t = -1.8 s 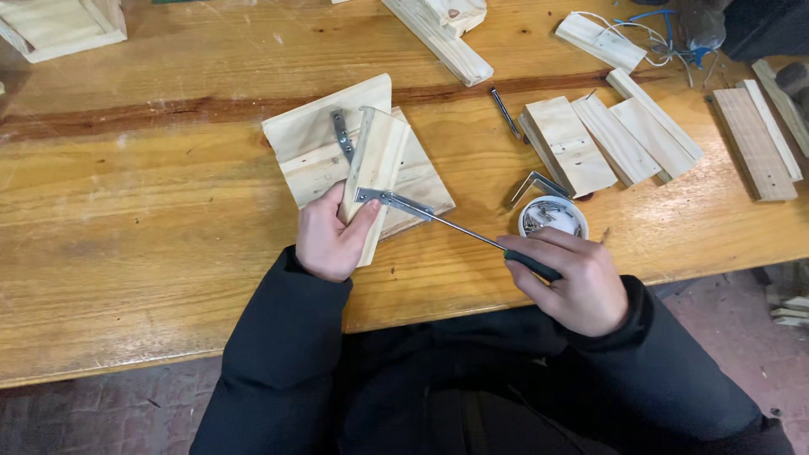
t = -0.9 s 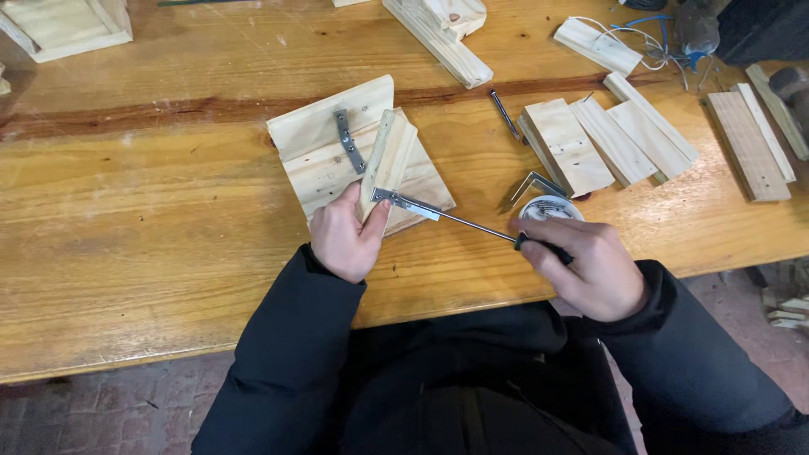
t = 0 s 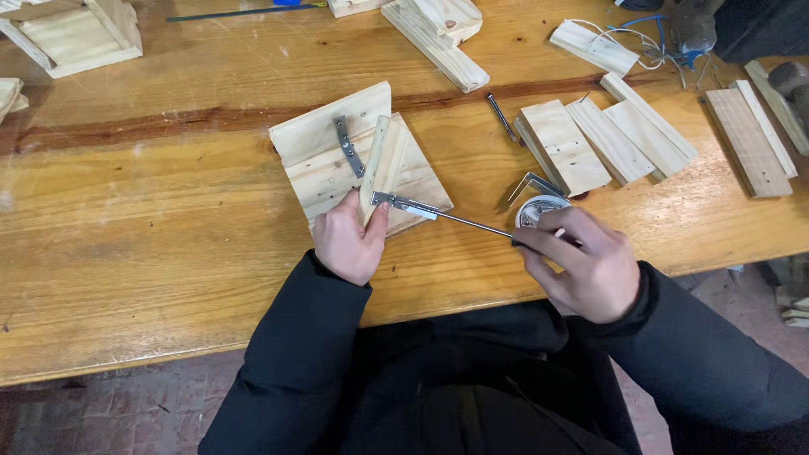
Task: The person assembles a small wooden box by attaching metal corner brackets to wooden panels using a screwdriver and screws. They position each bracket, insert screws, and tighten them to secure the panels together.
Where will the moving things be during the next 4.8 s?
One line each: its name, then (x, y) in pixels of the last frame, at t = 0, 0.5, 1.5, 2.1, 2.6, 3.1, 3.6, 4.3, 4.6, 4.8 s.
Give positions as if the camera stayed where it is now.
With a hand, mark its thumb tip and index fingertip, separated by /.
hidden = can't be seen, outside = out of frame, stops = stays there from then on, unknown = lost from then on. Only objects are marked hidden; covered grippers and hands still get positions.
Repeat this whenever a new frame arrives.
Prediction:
green and black screwdriver: (503, 234) (503, 237) (502, 236) (502, 236) (500, 241) (513, 238) (481, 211) (452, 159) stops
small wooden plank with screw holes: (382, 177) (381, 177) (381, 178) (379, 177) (380, 177) (374, 186) (409, 191) stops
metal corner bracket: (401, 202) (399, 203) (399, 202) (397, 201) (398, 201) (393, 201) (429, 208) (415, 207) stops
small silver screw: (393, 200) (393, 200) (392, 201) (392, 200) (393, 200) (387, 200) (421, 210) stops
left hand: (382, 206)/(372, 198) (379, 207)/(371, 202) (377, 207)/(369, 209) (378, 206)/(369, 212) (379, 207)/(370, 206) (374, 207)/(369, 211) (408, 216)/(406, 218) (402, 215)/(402, 210) stops
right hand: (521, 243)/(514, 235) (517, 248)/(514, 230) (519, 246)/(524, 233) (521, 247)/(526, 228) (520, 255)/(515, 231) (536, 253)/(523, 242) (482, 228)/(493, 220) (420, 216)/(430, 210) (418, 207)/(423, 209) (425, 214)/(429, 213)

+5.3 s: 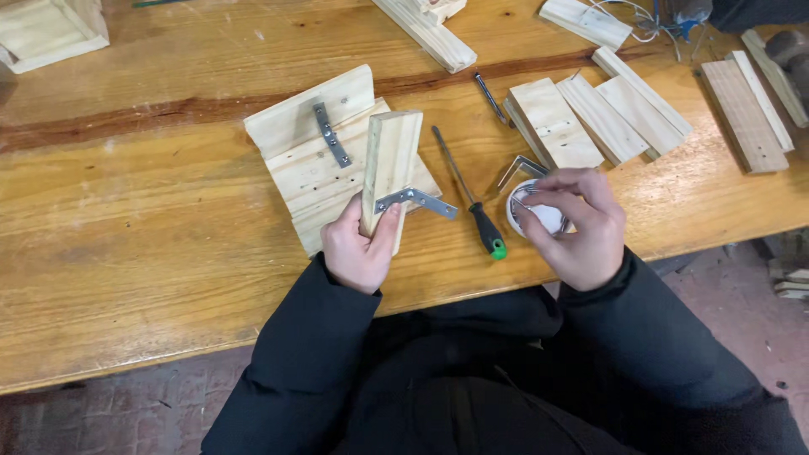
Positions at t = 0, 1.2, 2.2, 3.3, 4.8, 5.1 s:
green and black screwdriver: (471, 200) (473, 199) (504, 249) (503, 251) (509, 241) (511, 237)
small wooden plank with screw holes: (391, 177) (411, 175) (388, 169) stops
metal corner bracket: (412, 195) (436, 195) (409, 187) stops
small silver screw: (380, 206) (404, 209) (385, 203) stops
left hand: (390, 207)/(383, 195) (416, 208)/(404, 199) (394, 201)/(380, 185) (397, 203)/(382, 183) (395, 203)/(383, 185) (397, 202)/(388, 191)
right hand: (518, 205)/(526, 201) (466, 247)/(481, 211) (526, 266)/(516, 243) (527, 256)/(523, 288) (533, 258)/(533, 238) (534, 263)/(534, 225)

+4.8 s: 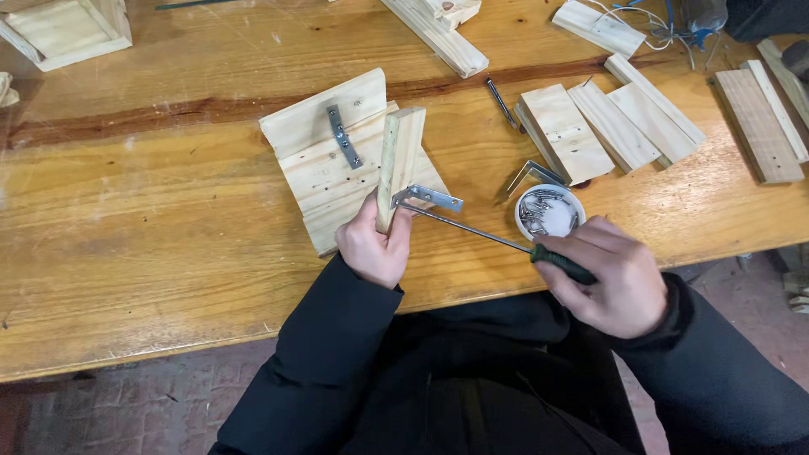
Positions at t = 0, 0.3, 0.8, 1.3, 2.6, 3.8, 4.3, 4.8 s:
right hand: (539, 265)/(539, 244) (540, 269)/(541, 231) (544, 267)/(544, 229) (543, 259)/(551, 236) (566, 251)/(552, 243) (553, 257)/(552, 237) (551, 263)/(551, 241) (557, 260)/(551, 240)

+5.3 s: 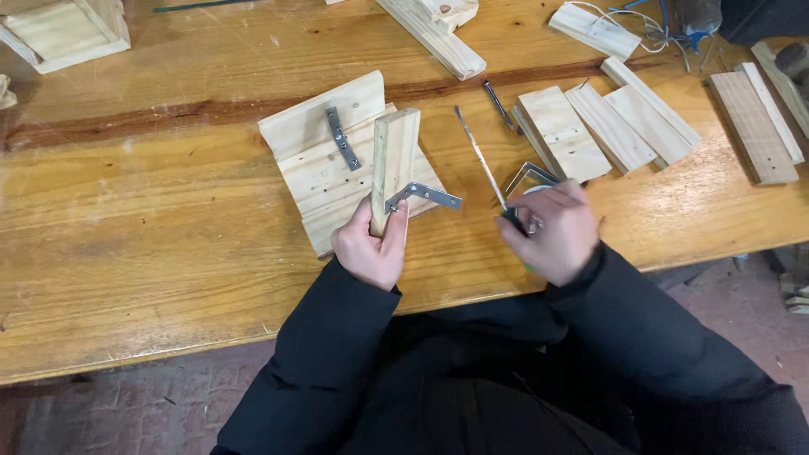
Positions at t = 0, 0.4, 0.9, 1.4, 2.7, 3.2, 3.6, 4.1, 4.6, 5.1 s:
green and black screwdriver: (501, 200) (479, 202) (496, 197) stops
small wooden plank with screw holes: (394, 172) (393, 174) (397, 175) (389, 175) (412, 194) (427, 241) (429, 255) (437, 253) (376, 253) (376, 253)
metal corner bracket: (415, 188) (414, 191) (414, 194) (410, 194) (432, 207) (510, 194) (510, 196) (532, 196) (544, 193) (533, 155)
small silver screw: (393, 209) (393, 210) (396, 217) (415, 218) hidden hidden hidden hidden hidden hidden
left hand: (400, 203)/(393, 206) (400, 204)/(394, 217) (395, 220)/(387, 202) (398, 205)/(391, 210) (416, 213)/(411, 215) (425, 248)/(416, 216) (427, 260)/(422, 224) (426, 283)/(423, 225) (501, 239)/(487, 210) (496, 190)/(490, 195)
right hand: (500, 220)/(509, 208) (481, 210)/(490, 203) (395, 221)/(402, 214) (423, 218)/(422, 219) (461, 216)/(464, 226) (544, 201)/(545, 217) (543, 203)/(541, 216) (566, 204)/(565, 215) (572, 200)/(572, 198) (568, 173)/(563, 173)

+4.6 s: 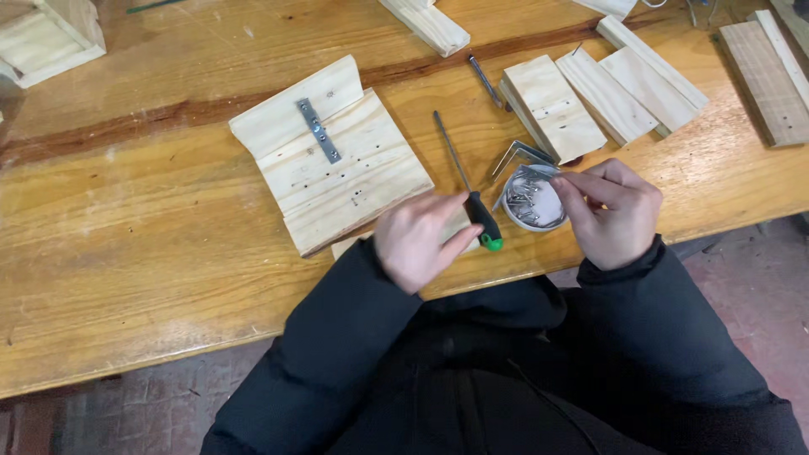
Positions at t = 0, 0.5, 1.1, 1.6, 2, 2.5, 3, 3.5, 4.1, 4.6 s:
small wooden plank with screw holes: (354, 243) (354, 243) (354, 243) (354, 243) (354, 243) (409, 245) (412, 239) (572, 92) (566, 95) (539, 86)
metal corner bracket: (528, 172) (517, 131) (517, 146) stops
left hand: (481, 225)/(466, 195) (481, 171)/(476, 176) (497, 180)/(484, 180) (497, 179)/(487, 183) (488, 175)/(477, 175) (385, 292)/(362, 234) (383, 270)/(363, 226) (496, 214)/(488, 186) (483, 217)/(472, 206) (397, 212)/(382, 200)
right hand: (558, 177)/(557, 176) (556, 148)/(551, 148) (553, 162)/(549, 161) (545, 167)/(543, 165) (540, 172)/(537, 166) (461, 265)/(440, 211) (470, 247)/(448, 199) (560, 179)/(621, 128) (561, 150)/(605, 119) (480, 198)/(494, 155)

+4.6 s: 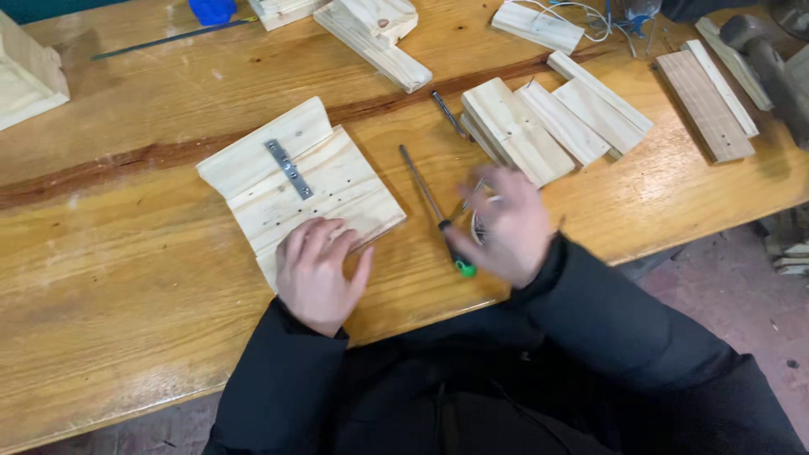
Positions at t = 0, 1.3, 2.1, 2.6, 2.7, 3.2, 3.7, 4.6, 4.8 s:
green and black screwdriver: (439, 215) (439, 215) (446, 205) (402, 206) (381, 193) (354, 177) (341, 180) (322, 185) (310, 186)
wooden panel assembly with bracket: (301, 192) (355, 221) (367, 225) (366, 224) (364, 224) (373, 228) stops
left hand: (369, 248)/(353, 238) (364, 288)/(332, 264) (357, 244)/(337, 221) (359, 247)/(334, 220) (358, 243)/(333, 216) (356, 244)/(332, 224) (359, 246)/(342, 237) stops
right hand: (448, 231)/(459, 190) (406, 325)/(414, 282) (477, 239)/(476, 221) (482, 189)/(527, 139) (458, 164)/(484, 111) (387, 142)/(413, 94) (367, 148)/(391, 98) (344, 154)/(357, 102) (340, 156)/(337, 98)

